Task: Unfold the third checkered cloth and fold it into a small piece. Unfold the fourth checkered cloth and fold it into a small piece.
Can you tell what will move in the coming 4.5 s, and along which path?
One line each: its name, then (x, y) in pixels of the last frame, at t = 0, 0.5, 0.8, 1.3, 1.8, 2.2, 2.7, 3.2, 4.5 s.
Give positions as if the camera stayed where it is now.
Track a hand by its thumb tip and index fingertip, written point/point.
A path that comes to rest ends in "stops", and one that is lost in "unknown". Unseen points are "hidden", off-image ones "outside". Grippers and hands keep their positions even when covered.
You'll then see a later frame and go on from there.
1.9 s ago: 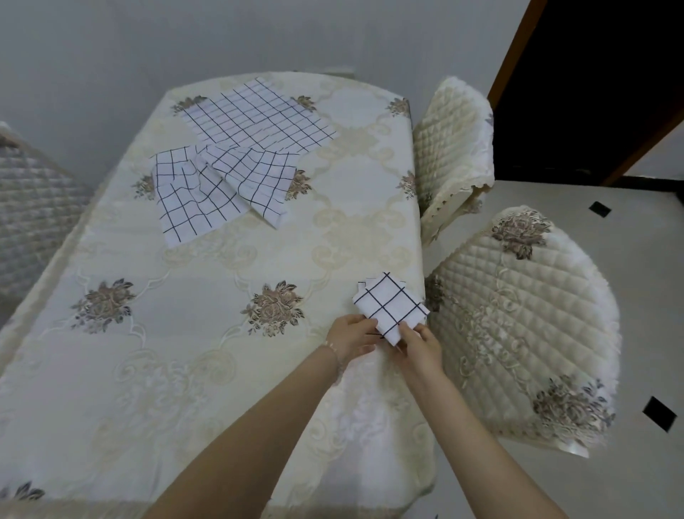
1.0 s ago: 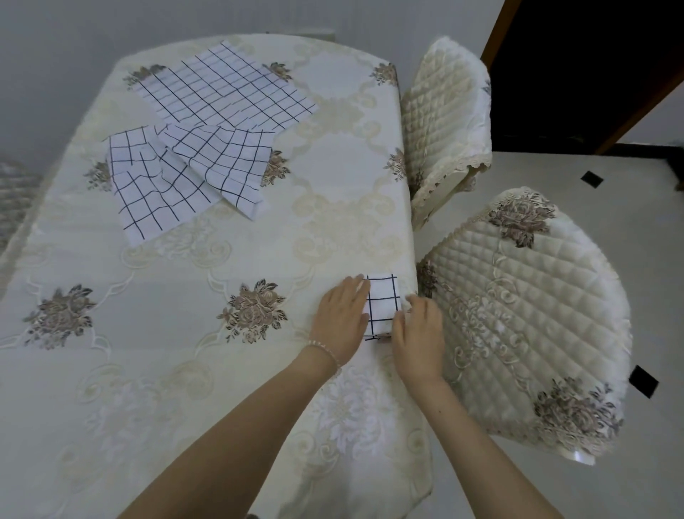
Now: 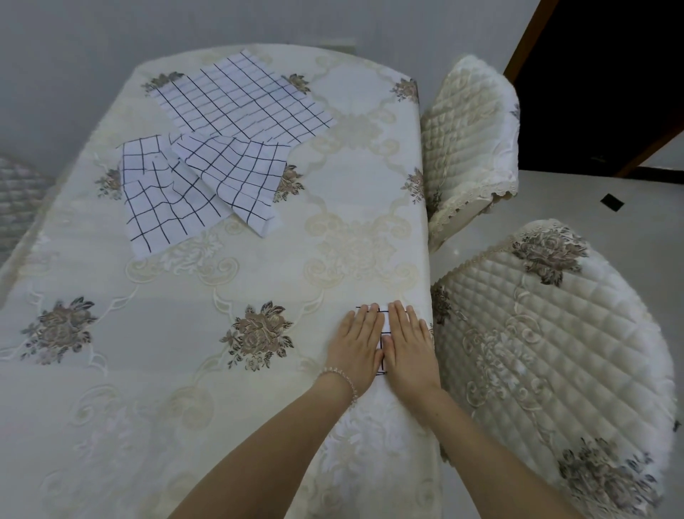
white checkered cloth: (199, 187) (199, 187) (199, 187) (186, 180) (144, 231) (184, 295) (147, 451) (132, 517) (207, 361)
left hand: (380, 342)/(375, 309) (289, 302)/(283, 274) (188, 274)/(182, 250) (174, 280)/(166, 261) (182, 274)/(112, 215) (69, 263)/(72, 290) outside unknown
right hand: (388, 333)/(393, 305) (309, 294)/(308, 264) (236, 259)/(233, 234) (236, 231)/(241, 229) (143, 184)/(126, 174) outside unknown

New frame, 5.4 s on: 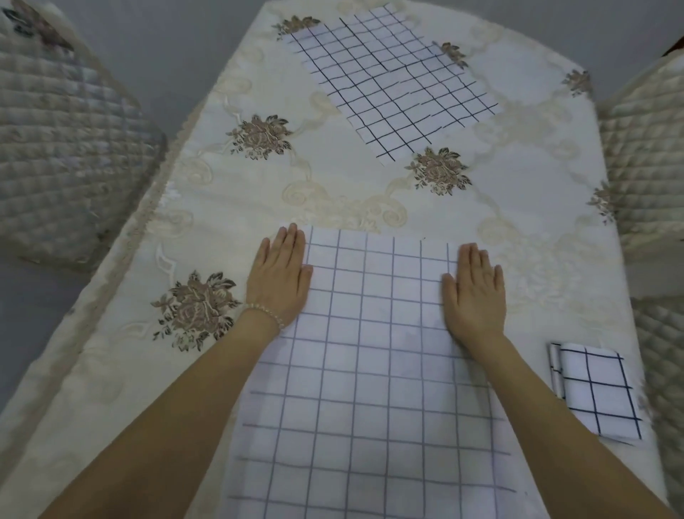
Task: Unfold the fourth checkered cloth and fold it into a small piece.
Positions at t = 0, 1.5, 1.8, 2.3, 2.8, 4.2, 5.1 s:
white checkered cloth: (372, 380) (372, 380) (372, 380) (372, 380) (372, 380) (397, 361) (383, 313)
left hand: (306, 263)/(295, 232) (304, 455)/(282, 402) (390, 517)/(371, 460) outside/(256, 478) outside (321, 338)/(310, 340) (285, 251)/(277, 259)
right hand: (455, 273)/(473, 247) (483, 451)/(494, 400) (405, 514)/(413, 451) outside/(489, 473) outside (508, 354)/(518, 359) (471, 252)/(486, 263)

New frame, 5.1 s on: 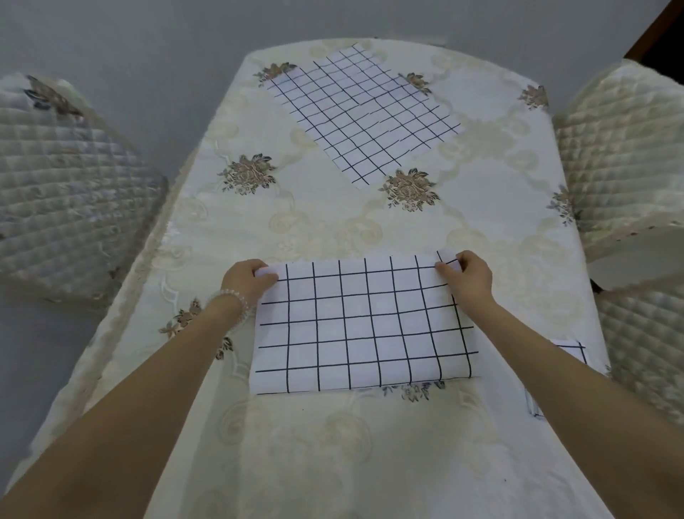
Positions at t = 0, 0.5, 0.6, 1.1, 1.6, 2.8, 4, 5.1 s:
left hand: (273, 275)/(267, 282) (271, 275)/(263, 270) (267, 277)/(261, 272) (408, 310)/(400, 284) (299, 299)/(286, 270) (394, 330)/(387, 297) (290, 355)/(281, 320) (312, 453)/(321, 441)
right hand: (440, 261)/(453, 271) (437, 267)/(455, 265) (438, 268)/(460, 265) (439, 265)/(461, 254) (439, 266)/(459, 256) (431, 307)/(437, 278) (394, 343)/(400, 310) (382, 453)/(375, 415)

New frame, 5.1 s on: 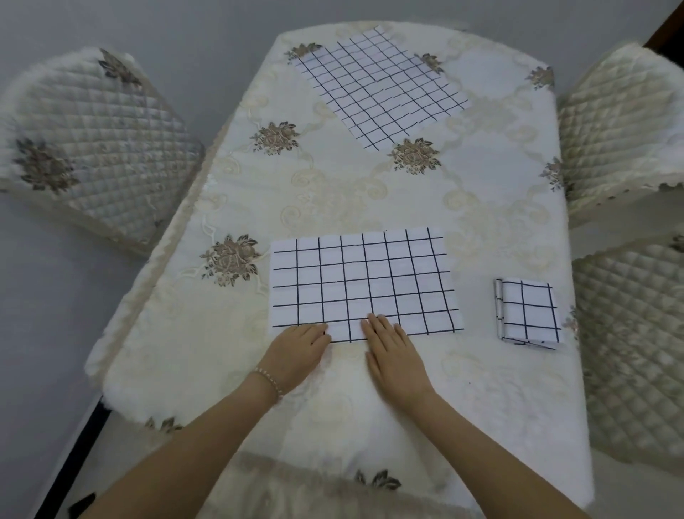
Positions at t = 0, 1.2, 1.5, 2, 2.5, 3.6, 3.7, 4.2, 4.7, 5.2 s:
white checkered cloth: (363, 285) (373, 318) (400, 325) (416, 319) stops
left hand: (315, 350)/(323, 342) (279, 362)/(268, 359) (352, 336)/(349, 328) (419, 369)/(424, 349) (373, 390)/(384, 369) (426, 350)/(422, 326) (421, 335)/(414, 312) (410, 292)/(407, 266) (405, 267)/(406, 242) (375, 267)/(370, 262)
right hand: (371, 353)/(368, 329) (377, 402)/(376, 356) (405, 372)/(395, 352) (461, 357)/(464, 368) (467, 367)/(473, 367) (438, 337)/(450, 310) stops

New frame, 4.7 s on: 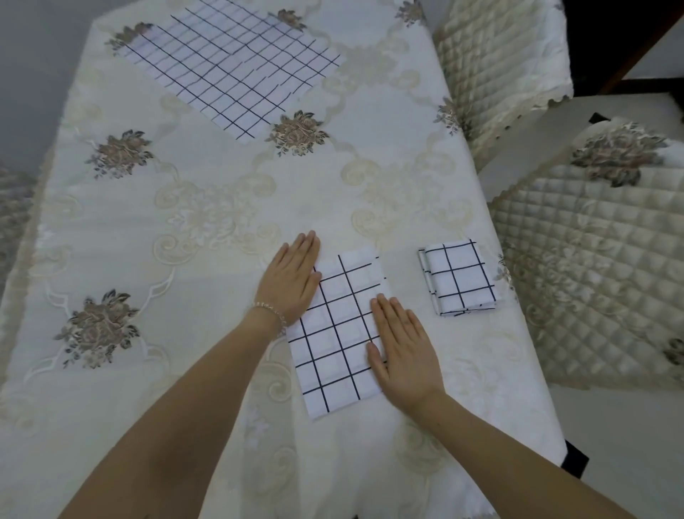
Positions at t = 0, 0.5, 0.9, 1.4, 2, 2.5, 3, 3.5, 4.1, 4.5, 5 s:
white checkered cloth: (340, 330) (342, 332) (348, 343) (389, 416) (387, 423) (399, 437) (405, 433) (408, 437) (402, 423) (415, 461) (415, 461)
left hand: (317, 270)/(312, 239) (284, 280)/(277, 276) (282, 283)/(279, 287) (286, 362)/(300, 366) (293, 365)/(301, 366) (330, 402)/(308, 375) (336, 396)/(322, 387) (338, 413)/(328, 394) (364, 445)/(332, 404) (364, 450)/(340, 400) (366, 448)/(332, 403)
right hand: (371, 340)/(378, 300) (372, 342)/(379, 301) (373, 342)/(380, 301) (425, 299)/(410, 314) (385, 326)/(376, 330) (423, 343)/(414, 362) (425, 364)/(421, 330) (428, 369)/(433, 328) (427, 370)/(443, 351) (330, 449)/(320, 401) (391, 390)/(382, 349)

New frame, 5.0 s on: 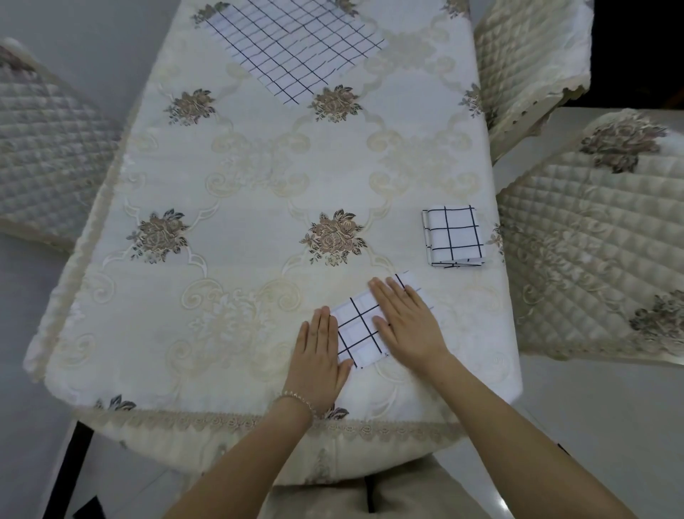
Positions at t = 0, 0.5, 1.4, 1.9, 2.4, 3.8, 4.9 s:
white checkered cloth: (369, 323) (369, 323) (395, 351) (408, 369) (412, 389) (413, 366) (406, 357)
left hand: (349, 356)/(328, 319) (347, 351)/(331, 322) (344, 345)/(331, 345) (344, 354)/(337, 352) (343, 372)/(357, 346) (361, 348)/(357, 373) (369, 359)/(358, 334)
right hand: (376, 313)/(375, 282) (397, 303)/(400, 271) (413, 355)/(405, 336) (391, 397)/(395, 343) (419, 384)/(410, 368) (429, 347)/(434, 356) (425, 338)/(431, 348)

